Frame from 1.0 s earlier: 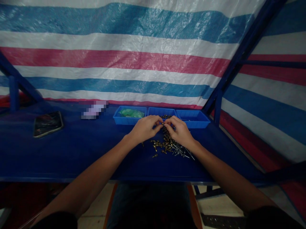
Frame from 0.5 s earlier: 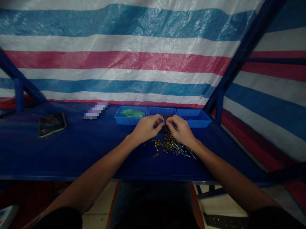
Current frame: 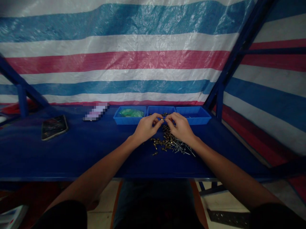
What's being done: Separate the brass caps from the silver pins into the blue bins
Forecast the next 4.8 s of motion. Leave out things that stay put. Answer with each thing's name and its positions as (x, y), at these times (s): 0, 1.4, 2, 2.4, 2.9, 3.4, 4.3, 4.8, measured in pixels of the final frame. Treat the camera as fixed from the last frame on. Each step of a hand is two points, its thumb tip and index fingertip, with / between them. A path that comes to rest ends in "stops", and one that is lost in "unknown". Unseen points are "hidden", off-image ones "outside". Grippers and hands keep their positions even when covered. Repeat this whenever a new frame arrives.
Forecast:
small brass cap: hidden hidden hidden hidden (159, 136) (161, 122) stops
left hand: (162, 122)/(163, 119) (163, 124)/(164, 122) (162, 123)/(162, 125) (160, 139)/(161, 139) (156, 134)/(160, 137) (160, 124)/(160, 123) stops
right hand: (167, 120)/(165, 122) (165, 120)/(165, 125) (165, 119)/(164, 120) (170, 114)/(170, 111) (164, 122)/(163, 121) (162, 125)/(161, 125) (164, 121)/(163, 126) (164, 122)/(163, 122)

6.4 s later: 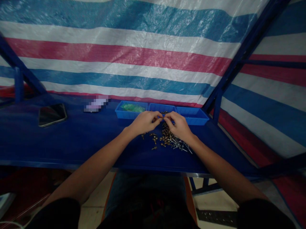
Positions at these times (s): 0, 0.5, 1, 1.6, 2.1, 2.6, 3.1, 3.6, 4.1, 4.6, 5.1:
small brass cap: (163, 117) (171, 111) hidden hidden hidden hidden hidden hidden hidden hidden hidden
small brass cap: hidden hidden hidden (159, 124) (163, 117) stops
left hand: (161, 120)/(163, 119) (157, 127)/(160, 123) (155, 126)/(157, 125) (158, 123)/(160, 124) (162, 117)/(162, 117) stops
right hand: (165, 119)/(164, 120) (173, 112)/(171, 113) (173, 112)/(172, 112) (172, 112)/(171, 111) (163, 119)/(162, 124) (164, 120)/(163, 122) (165, 118)/(164, 118) (165, 116)/(165, 121) (165, 118)/(164, 116) (165, 117)/(164, 120) (165, 118)/(166, 122)

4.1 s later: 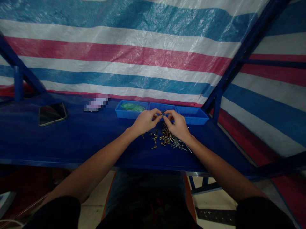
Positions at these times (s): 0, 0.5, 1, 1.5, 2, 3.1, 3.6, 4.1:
small brass cap: (163, 114) (163, 115) (163, 115) (163, 118) (162, 121) hidden hidden hidden
small brass cap: hidden hidden hidden hidden hidden hidden (155, 127) (160, 120)
left hand: (161, 118)/(162, 116) (161, 119)/(163, 116) (161, 118)/(163, 116) (160, 120)/(164, 118) (159, 121)/(161, 125) (155, 131)/(159, 133) (148, 128)/(155, 130) (161, 121)/(160, 123)
right hand: (164, 118)/(164, 115) (165, 116)/(164, 120) (165, 117)/(166, 122) (163, 120)/(164, 125) (162, 123)/(162, 127) (168, 113)/(169, 114) (162, 122)/(164, 125) (159, 126)/(159, 120)

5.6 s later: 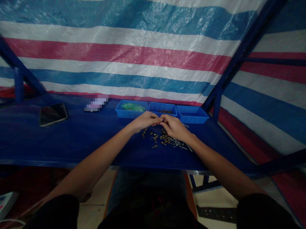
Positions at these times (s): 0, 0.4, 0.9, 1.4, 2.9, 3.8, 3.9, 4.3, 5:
small brass cap: (161, 120) (163, 113) (164, 113) (165, 115) hidden hidden hidden hidden hidden
left hand: (164, 120)/(161, 124) (162, 114)/(165, 112) (163, 113)/(164, 113) (162, 118)/(164, 112) (162, 127)/(165, 128) (159, 131)/(164, 132) (160, 131)/(163, 132) (160, 121)/(160, 121) (163, 116)/(163, 115)
right hand: (161, 123)/(160, 123) (162, 116)/(162, 119) (164, 114)/(164, 119) (163, 118)/(164, 120) (174, 104)/(173, 102) (164, 121)/(162, 119) (164, 121)/(162, 120) (164, 120)/(161, 120) (163, 118)/(164, 121)

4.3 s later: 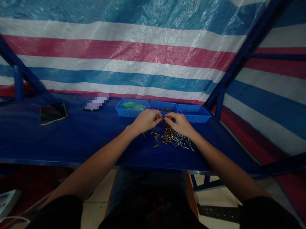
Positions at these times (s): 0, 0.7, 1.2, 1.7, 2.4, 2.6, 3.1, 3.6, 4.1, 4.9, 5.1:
pile of brass caps and silver pins: (175, 139) (175, 139) (175, 139) (175, 139) (175, 139) (175, 139) (172, 133) (169, 135) (168, 138) (171, 139) (171, 139)
left hand: (161, 120)/(161, 120) (164, 115)/(164, 114) (163, 116)/(165, 115) (166, 117)/(165, 115) (160, 126)/(157, 123) (165, 128)/(163, 121) (167, 127)/(164, 121) (167, 125)/(165, 119) (164, 125)/(161, 127) (156, 124)/(160, 125) (159, 122)/(162, 122)
right hand: (165, 119)/(162, 119) (164, 117)/(165, 120) (166, 114)/(166, 121) (167, 117)/(165, 120) (184, 127)/(185, 124) (180, 129)/(183, 123) (170, 128)/(171, 122) (167, 130)/(167, 126) (165, 133)/(163, 129) (171, 123)/(168, 125) (172, 120)/(168, 122)

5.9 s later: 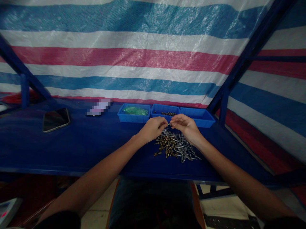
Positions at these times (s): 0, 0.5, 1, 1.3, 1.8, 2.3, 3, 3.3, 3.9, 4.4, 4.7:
thin silver pin: (169, 125) (169, 126) (169, 126) (169, 124) (169, 122) (170, 121) (198, 111) hidden hidden hidden hidden
left hand: (166, 125)/(168, 127) (165, 125)/(167, 127) (166, 124)/(167, 126) (167, 122)/(168, 125) (165, 122)/(166, 125) (165, 120)/(165, 124) (164, 128)/(166, 129) (165, 130)/(166, 130) (163, 130)/(166, 130) (163, 123)/(165, 125) (163, 121)/(164, 122)
right hand: (171, 124)/(172, 120) (171, 125)/(172, 121) (170, 126)/(173, 123) (170, 125)/(172, 122) (171, 124)/(172, 122) (174, 121)/(173, 125) (198, 111)/(197, 112) (192, 112)/(190, 112) (170, 129)/(168, 131) (174, 123)/(172, 126) (175, 126)/(172, 127)

